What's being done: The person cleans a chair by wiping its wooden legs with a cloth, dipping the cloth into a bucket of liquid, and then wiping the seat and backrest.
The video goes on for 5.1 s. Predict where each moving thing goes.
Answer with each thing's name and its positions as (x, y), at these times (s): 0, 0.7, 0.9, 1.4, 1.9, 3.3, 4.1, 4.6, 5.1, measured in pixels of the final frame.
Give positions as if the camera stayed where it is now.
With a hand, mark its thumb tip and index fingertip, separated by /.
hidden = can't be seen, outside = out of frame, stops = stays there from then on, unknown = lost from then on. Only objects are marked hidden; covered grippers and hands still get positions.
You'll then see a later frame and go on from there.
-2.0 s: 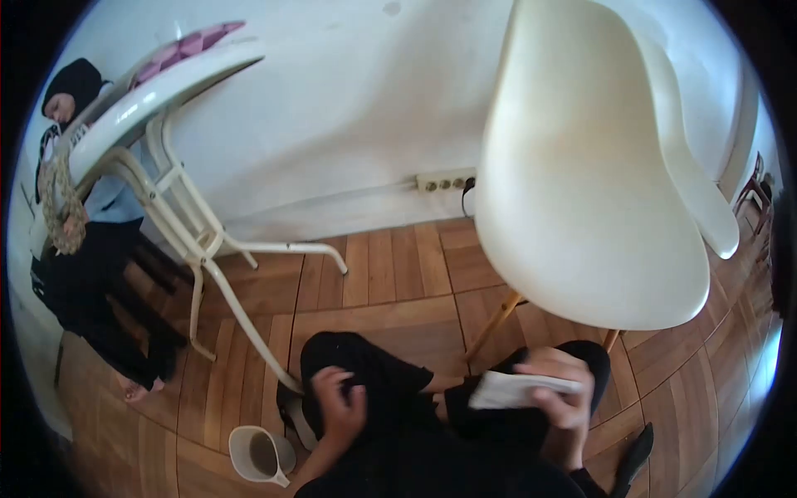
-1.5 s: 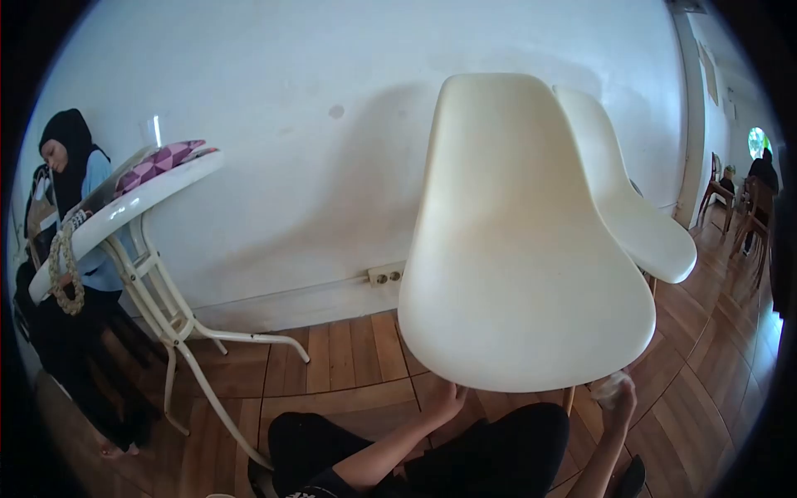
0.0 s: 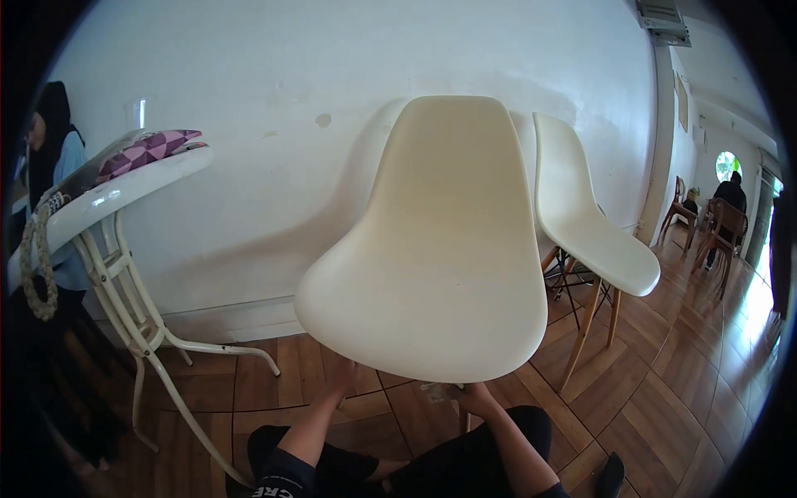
cream plastic chair with wooden legs: (433, 255) (410, 255) (406, 257) (401, 270) (388, 259) (311, 271) (284, 257) (363, 236) (343, 230)
small white cloth: (440, 392) (381, 409) (427, 390) (464, 351) (446, 351) (360, 408) (347, 429) (424, 238) (380, 126)
left hand: (360, 358)/(358, 337) (329, 344)/(313, 321) (354, 372)/(336, 358) (407, 426)/(394, 422) (381, 425)/(370, 417) (263, 411)/(260, 410) (257, 422)/(247, 415) (332, 303)/(311, 284) (328, 289)/(309, 295)
right hand: (445, 384)/(445, 366) (386, 408)/(382, 397) (429, 382)/(425, 376) (458, 352)/(456, 346) (448, 352)/(446, 344) (367, 410)/(361, 399) (351, 427)/(343, 419) (411, 265)/(429, 225) (349, 194)/(363, 131)

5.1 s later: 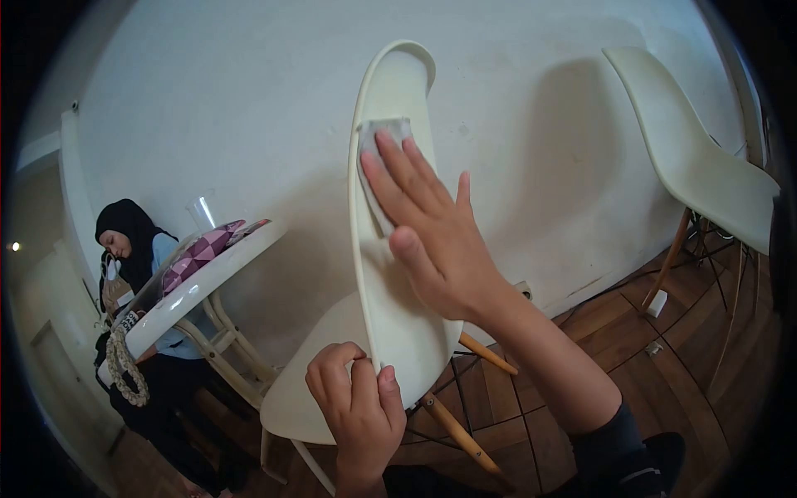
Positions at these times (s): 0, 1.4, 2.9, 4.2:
cream plastic chair with wooden legs: (396, 293) (403, 273) (401, 285) (425, 288)
small white cloth: (381, 156) (397, 317) (421, 190) (408, 358)
left hand: (390, 364)/(374, 370) (387, 369)/(372, 367) (384, 368)/(374, 368) (377, 371)/(361, 359)
right hand: (370, 259)/(368, 170) (405, 400)/(380, 330) (410, 248)/(420, 173) (400, 438)/(387, 371)

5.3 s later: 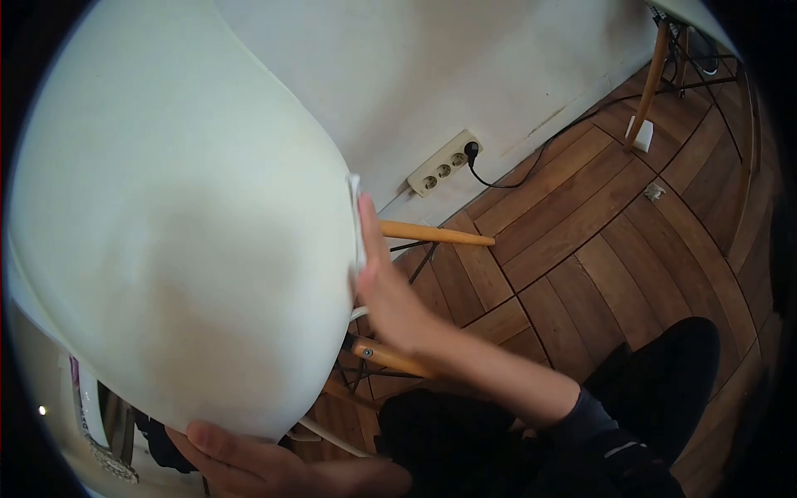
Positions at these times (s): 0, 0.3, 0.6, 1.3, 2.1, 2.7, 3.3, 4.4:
cream plastic chair with wooden legs: (237, 255) (252, 263) (244, 271) (254, 288) (210, 377) (213, 388) (235, 376) (237, 358)
small white cloth: (356, 224) (341, 305) (349, 237) (350, 282) (365, 374) (364, 376) (432, 375) (428, 360)
left hand: (177, 421)/(154, 400) (174, 424)/(153, 403) (174, 424)/(153, 404) (179, 421)/(155, 400) (187, 414)/(201, 372) (188, 413)/(197, 368) (193, 414)/(195, 367) (191, 406)/(183, 362)
right hand: (347, 266)/(366, 196) (335, 387)/(339, 283) (336, 294)/(362, 215) (353, 333)/(352, 262) (375, 370)/(338, 340) (374, 367)/(345, 340) (440, 395)/(428, 358) (440, 371)/(426, 350)

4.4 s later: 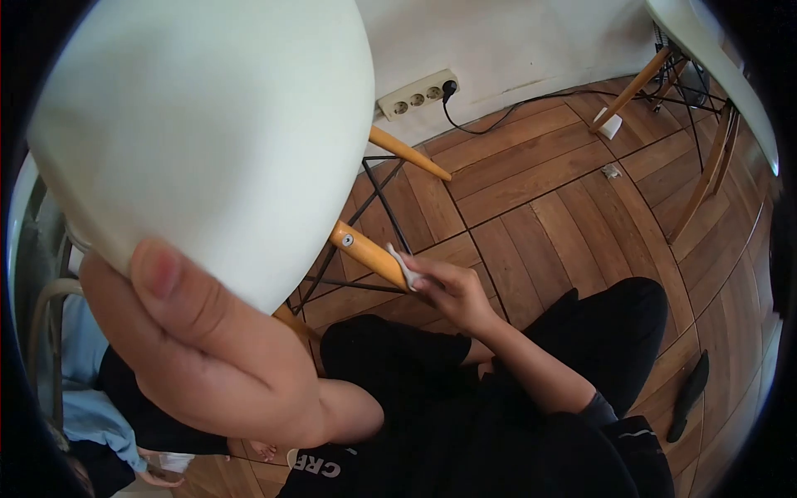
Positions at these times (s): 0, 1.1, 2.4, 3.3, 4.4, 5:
cream plastic chair with wooden legs: (255, 168) (274, 161) (273, 150) (271, 150) (260, 139) (256, 141)
small white cloth: (405, 268) (402, 249) (439, 215) (373, 126) (399, 165) (394, 179)
left hand: (154, 244)/(139, 196) (135, 265)/(93, 241) (142, 256)/(97, 231) (122, 281)/(72, 284) (122, 290)/(82, 282) (105, 307)/(62, 321)
right hand: (417, 281)/(405, 255) (404, 257)/(412, 251) (444, 222)/(444, 208) (391, 148)/(384, 131) (405, 163)/(400, 156) (396, 170)/(392, 166)

